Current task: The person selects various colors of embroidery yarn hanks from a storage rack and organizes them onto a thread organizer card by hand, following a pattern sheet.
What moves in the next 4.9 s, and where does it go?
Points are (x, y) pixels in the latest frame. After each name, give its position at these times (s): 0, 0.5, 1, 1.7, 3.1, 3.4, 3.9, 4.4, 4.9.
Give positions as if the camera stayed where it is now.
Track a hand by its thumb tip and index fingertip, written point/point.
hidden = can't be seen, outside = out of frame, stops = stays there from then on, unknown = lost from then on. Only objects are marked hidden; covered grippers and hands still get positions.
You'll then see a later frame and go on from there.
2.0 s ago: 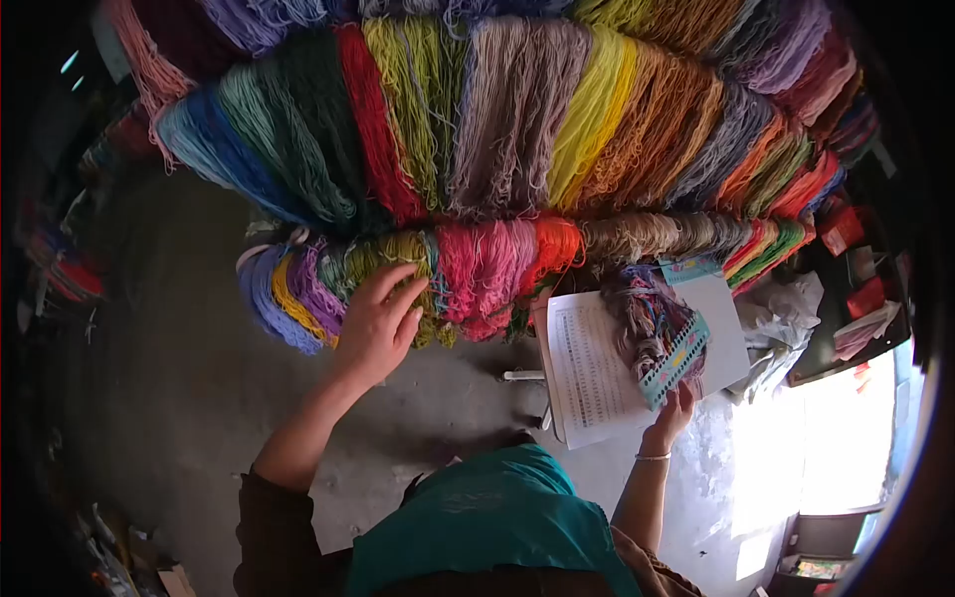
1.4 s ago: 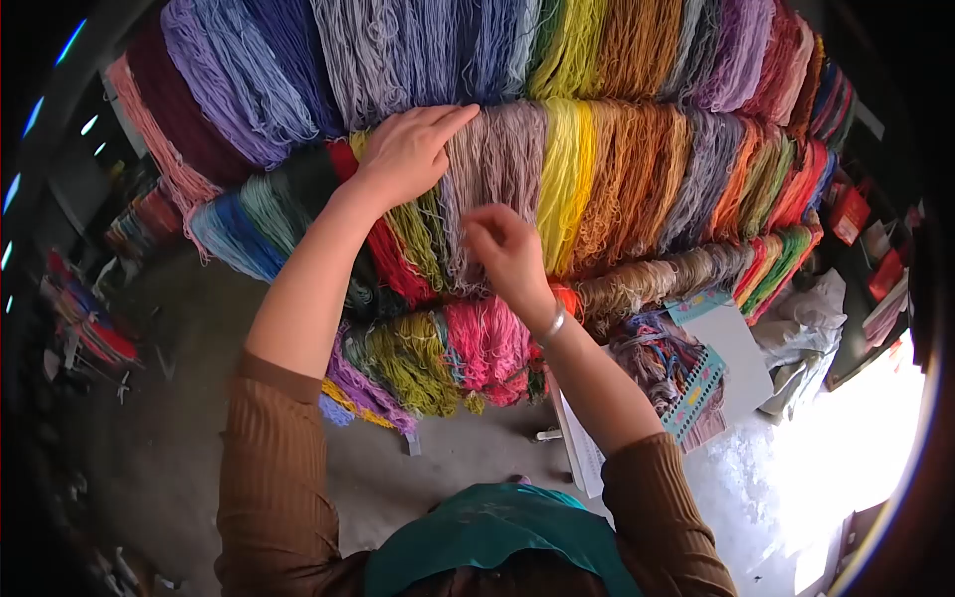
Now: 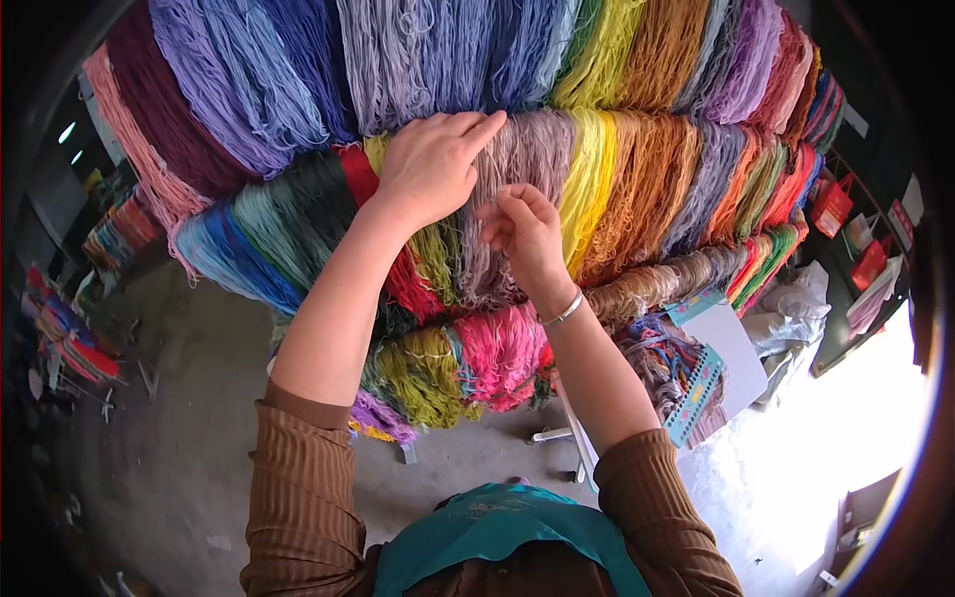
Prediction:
bunch of mauve yarn strands: (497, 187) (511, 275) (550, 555) (508, 183) (502, 304) stops
right hand: (506, 192)/(495, 194) (515, 309)/(511, 317) (564, 584)/(563, 585) (479, 185)/(484, 179) (503, 190)/(498, 189) (499, 187)/(497, 188) (510, 188)/(514, 190) (511, 201)/(512, 206) (518, 208)/(518, 206)

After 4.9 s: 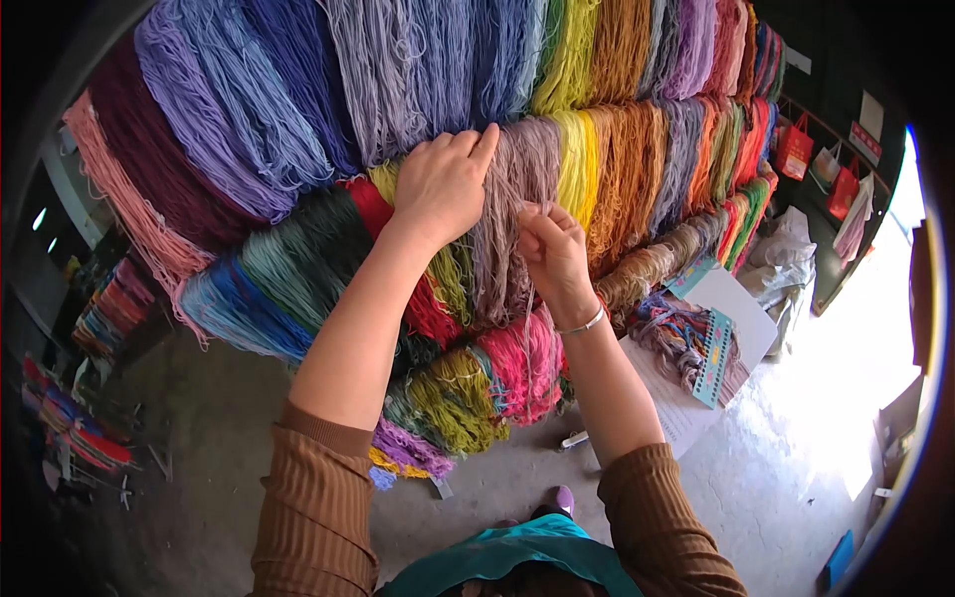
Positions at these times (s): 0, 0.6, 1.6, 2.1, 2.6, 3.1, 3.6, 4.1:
bunch of mauve yarn strands: (530, 306) (530, 303) (538, 303) (547, 311) (604, 478) (517, 201) (532, 209) (525, 210)
right hand: (526, 212)/(525, 210) (529, 206)/(525, 210) (528, 216)/(523, 211) (561, 347)/(558, 353) (608, 475)/(613, 482) (487, 210)/(495, 202) (512, 212)/(514, 213) (508, 213)/(503, 215)

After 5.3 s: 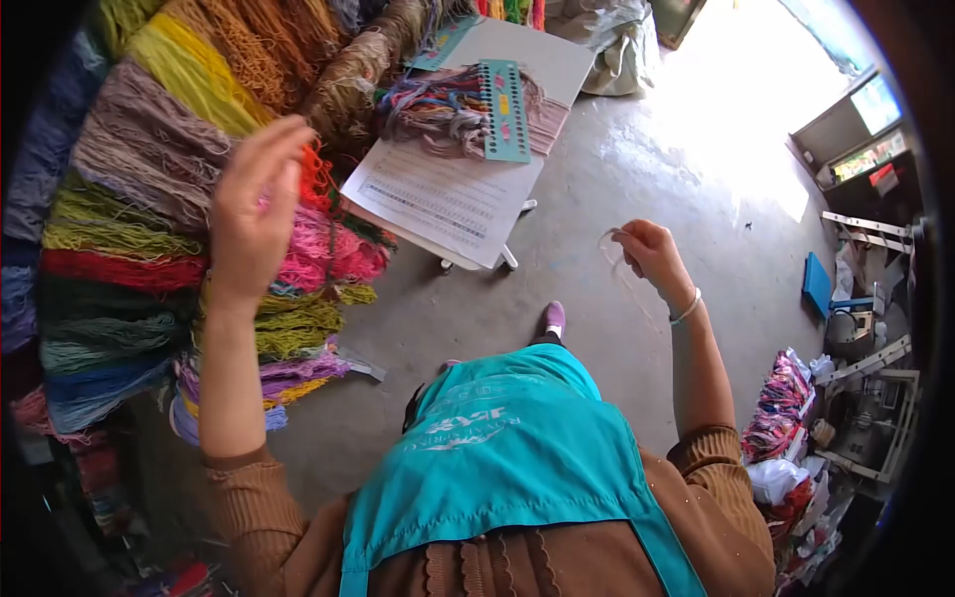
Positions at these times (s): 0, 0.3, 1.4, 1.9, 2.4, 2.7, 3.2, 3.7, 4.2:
bunch of mauve yarn strands: (616, 261) (653, 200) (626, 148) (595, 152) (511, 158) (503, 151) (527, 135) (523, 140) (519, 142)
left hand: (288, 163)/(308, 132) (661, 204)/(664, 184) (601, 67)/(600, 81) (601, 146)/(596, 149) (508, 150)/(513, 161) (483, 149)/(480, 151) (521, 137)/(521, 142) (522, 131)/(527, 132) (517, 139)/(521, 144)
right hand: (620, 234)/(617, 243) (673, 195)/(665, 201) (660, 287)/(666, 287) (599, 144)/(564, 113) (517, 158)/(513, 151) (529, 143)/(526, 140) (541, 113)/(537, 113) (537, 128)/(534, 125) (535, 130)/(530, 124)

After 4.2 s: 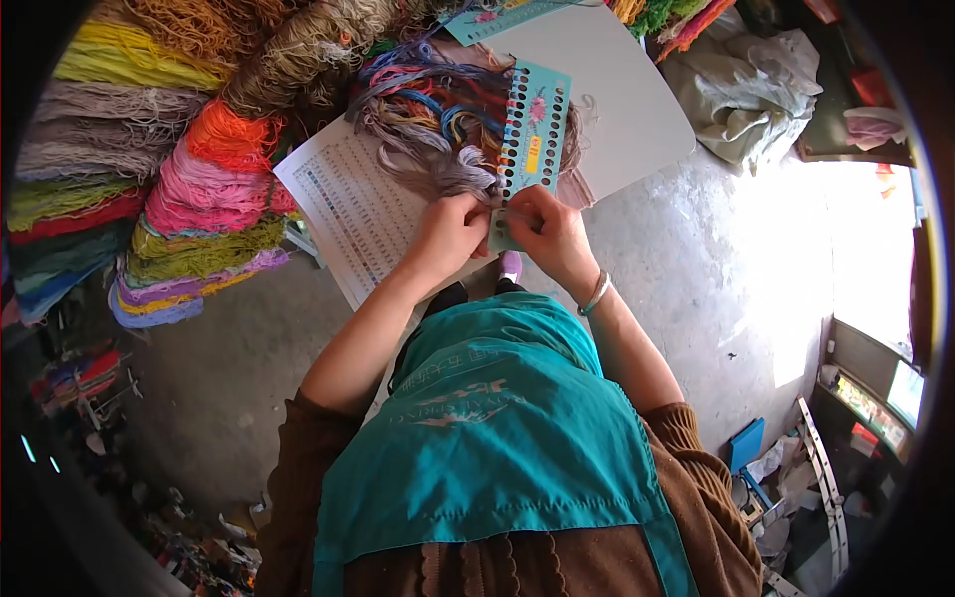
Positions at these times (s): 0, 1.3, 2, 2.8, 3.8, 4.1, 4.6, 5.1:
teal thread organizer card with threads: (533, 152) (520, 150) (523, 150) (522, 148) (519, 160) (520, 159) (522, 156) (535, 114)
bunch of mauve yarn strands: (497, 209) (494, 211) (424, 232) (439, 216) (382, 145) stops
left hand: (487, 215)/(493, 220) (487, 218)/(492, 218) (389, 252)/(375, 224) (417, 226)/(403, 223) (330, 236)/(332, 217) (365, 285)/(358, 267) (367, 279)/(355, 257) (365, 281)/(353, 255)
right hand: (514, 221)/(516, 207) (486, 213)/(509, 195) (499, 226)/(497, 213) (516, 220)/(515, 210) (529, 211)/(536, 192) (574, 189)/(561, 172) (574, 171)/(549, 163) (520, 137)/(503, 117)

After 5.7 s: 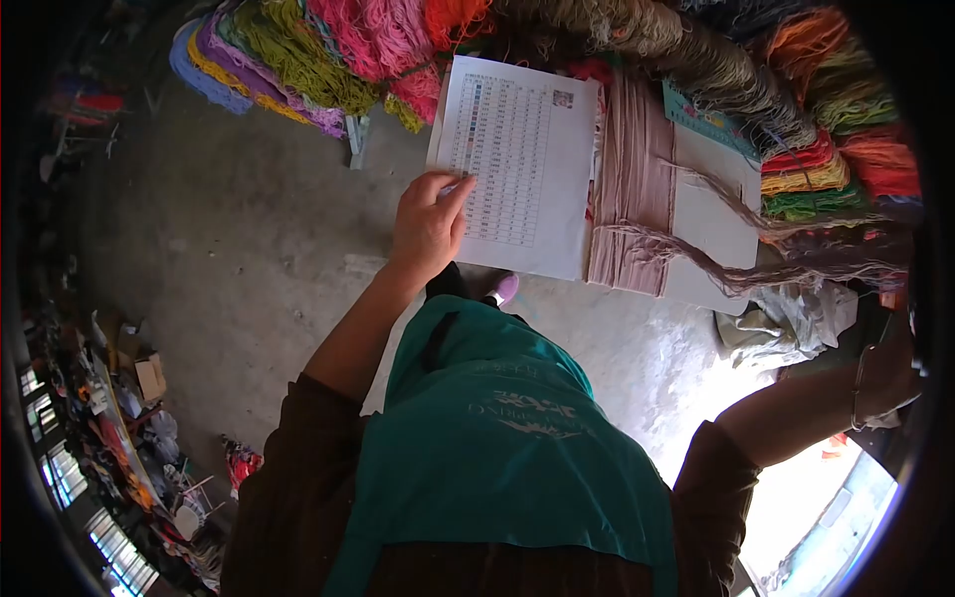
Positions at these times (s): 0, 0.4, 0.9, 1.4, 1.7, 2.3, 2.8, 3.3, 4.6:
teal thread organizer card with threads: (720, 191) (753, 180) (650, 208) (652, 210) (650, 213) (641, 207) (625, 183) (625, 200) (640, 198)
left hand: (458, 211)/(472, 180) (457, 208)/(473, 179) (458, 211)/(475, 181) (456, 209)/(477, 182) (452, 207)/(472, 180) (381, 166)/(385, 153) (239, 94)/(239, 89) (193, 63)/(191, 61) (170, 53)/(171, 43)

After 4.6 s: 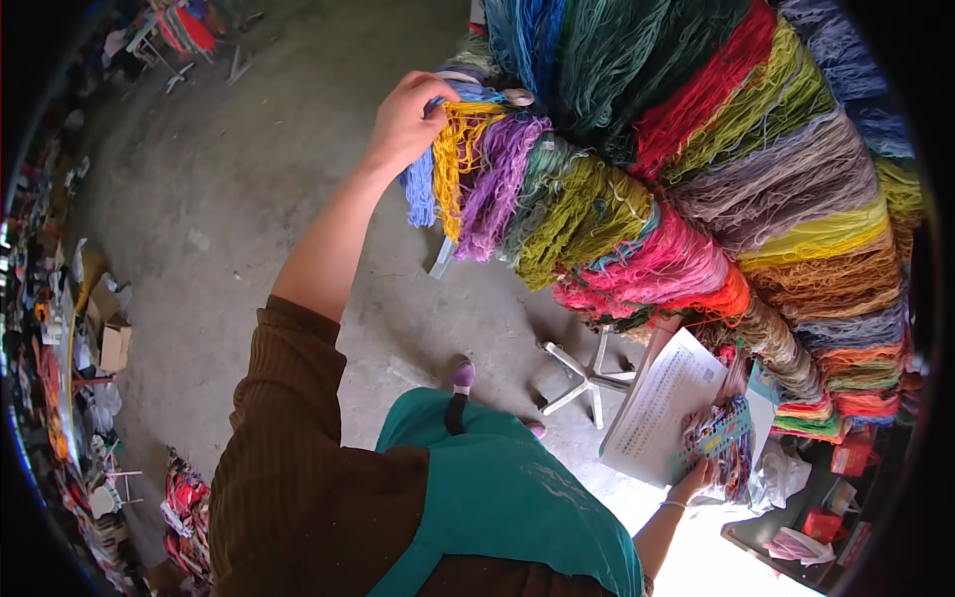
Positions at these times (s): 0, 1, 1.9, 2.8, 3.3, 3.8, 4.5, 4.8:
golden yellow yarn hank: (452, 157) (436, 148) (434, 151) (436, 153) (431, 149) (433, 149) (435, 155) (433, 181)
periwinkle blue yarn hank: (425, 149) (418, 117) (434, 93) (442, 85) (435, 91) (429, 93) (450, 91) (439, 89)
left hand: (439, 107)/(451, 97) (422, 98)/(442, 76) (442, 107)/(450, 68) (432, 123)/(455, 67) (419, 94)/(454, 70) (431, 103)/(452, 72) (450, 120)/(452, 72) (473, 132)/(474, 81)

